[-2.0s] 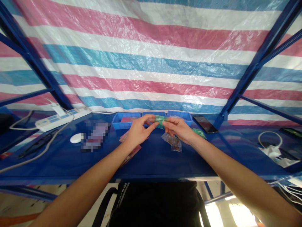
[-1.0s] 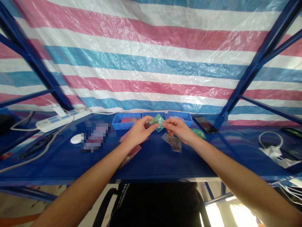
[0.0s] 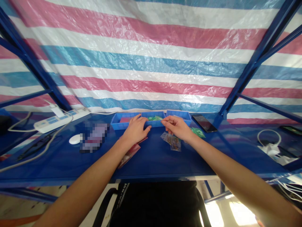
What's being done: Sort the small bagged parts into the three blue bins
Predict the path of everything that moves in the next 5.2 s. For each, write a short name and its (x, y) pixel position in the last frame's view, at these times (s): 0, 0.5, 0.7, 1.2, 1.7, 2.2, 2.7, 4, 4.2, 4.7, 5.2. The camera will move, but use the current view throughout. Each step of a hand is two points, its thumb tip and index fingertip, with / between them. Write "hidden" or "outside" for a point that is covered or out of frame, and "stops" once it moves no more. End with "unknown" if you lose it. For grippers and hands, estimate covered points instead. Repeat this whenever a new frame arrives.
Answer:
small clear bag of metal parts: (165, 136) (165, 136) (165, 136) (161, 130) (159, 128) (158, 127) (160, 127) (160, 125) stops
left hand: (151, 127)/(150, 121) (153, 125)/(154, 118) (156, 127)/(158, 122) (161, 133)/(161, 121) (159, 131)/(160, 121) (158, 131)/(158, 122) (159, 132)/(161, 123) (159, 127)/(160, 124) (158, 125)/(160, 124) (160, 131)/(163, 121) (159, 125)/(159, 126)
right hand: (162, 123)/(162, 124) (164, 140)/(161, 134) (165, 137)/(159, 133) (161, 129)/(161, 123) (160, 130)/(160, 123) (160, 131)/(160, 123) (162, 132)/(160, 126) (165, 123)/(161, 122) (163, 125)/(160, 122) (163, 122)/(164, 124) (162, 123)/(161, 121)

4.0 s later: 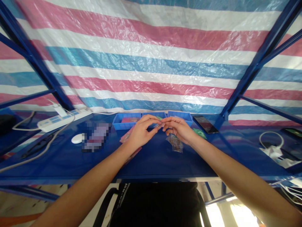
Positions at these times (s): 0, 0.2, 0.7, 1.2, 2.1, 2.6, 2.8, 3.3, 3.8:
small clear bag of metal parts: (161, 125) (160, 124) (161, 122) (161, 123) (160, 124) (168, 119) (175, 115) (174, 118) (174, 118)
small clear bag of metal parts: hidden hidden hidden hidden hidden (177, 145) (177, 145) (177, 145) (170, 142)
small clear bag of metal parts: hidden hidden hidden hidden hidden (170, 138) (170, 138) (172, 138) (162, 139)
left hand: (160, 127)/(162, 124) (160, 125)/(161, 125) (161, 131)/(164, 122) (161, 125)/(160, 126) (158, 125)/(160, 124) (160, 129)/(162, 117) (160, 131)/(163, 123) (169, 148)/(177, 141) (166, 145)/(169, 143)
right hand: (166, 124)/(163, 123) (165, 126)/(162, 123) (165, 123)/(165, 125) (164, 124)/(162, 122) (165, 122)/(161, 123) (169, 119)/(171, 122) (178, 115)/(178, 112) (177, 117)/(177, 116) (176, 117)/(176, 114)

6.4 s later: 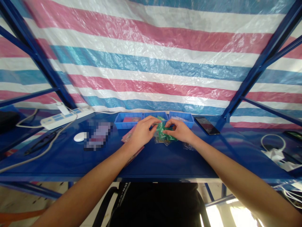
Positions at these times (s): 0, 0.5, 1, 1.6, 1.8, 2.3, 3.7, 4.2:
left hand: (157, 126)/(162, 124) (160, 125)/(162, 121) (162, 126)/(161, 117) (162, 128)/(165, 126) (161, 125)/(162, 121) (163, 132)/(169, 123) (162, 126)/(162, 121) (166, 133)/(167, 120)
right hand: (164, 132)/(166, 128) (168, 123)/(170, 119) (164, 128)/(166, 123) (168, 122)/(166, 121) (166, 126)/(164, 123) (168, 122)/(171, 127) (169, 120)/(166, 125) (168, 123)/(166, 116)

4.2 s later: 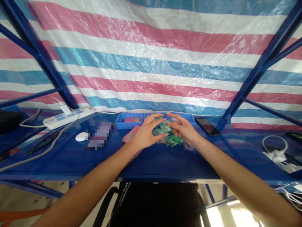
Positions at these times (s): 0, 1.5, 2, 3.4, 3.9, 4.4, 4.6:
small bag of green parts: (163, 127) (156, 119) stops
small clear bag of metal parts: (162, 141) (162, 141) (162, 140) (163, 127) stops
left hand: (166, 133)/(168, 120) (155, 127)/(153, 120) (156, 126)/(155, 119) (163, 128)/(165, 122) (161, 132)/(164, 122) stops
right hand: (168, 124)/(167, 117) (165, 128)/(164, 128) (164, 143)/(160, 136) (165, 130)/(166, 125) stops

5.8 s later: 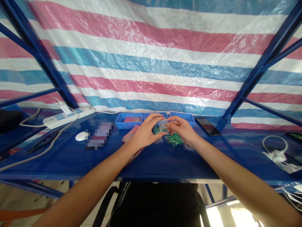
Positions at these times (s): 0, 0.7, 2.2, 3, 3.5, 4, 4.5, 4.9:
small clear bag of metal parts: (164, 127) (161, 124) (175, 116) (176, 117) hidden hidden hidden hidden
small bag of green parts: hidden hidden (159, 131) (159, 125) (162, 124) (163, 123) stops
left hand: (165, 132)/(167, 120) (162, 128)/(164, 117) (162, 133)/(163, 127) (156, 126)/(160, 119) (163, 127)/(163, 117) stops
right hand: (167, 125)/(167, 121) (165, 129)/(164, 124) (175, 115)/(176, 118) (176, 117)/(178, 115) (165, 128)/(166, 124) (165, 129)/(167, 123) stops

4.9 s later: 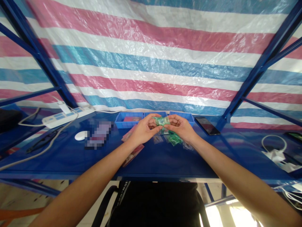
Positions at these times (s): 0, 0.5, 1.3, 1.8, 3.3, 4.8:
left hand: (163, 128)/(161, 118) (163, 129)/(161, 117) (162, 130)/(161, 118) (165, 128)/(165, 122) (156, 121)/(154, 117) (155, 123)/(159, 116)
right hand: (165, 127)/(167, 120) (165, 127)/(166, 120) (164, 129)/(165, 123) (166, 124)/(167, 122) (165, 124)/(164, 122) (159, 146)/(158, 144)

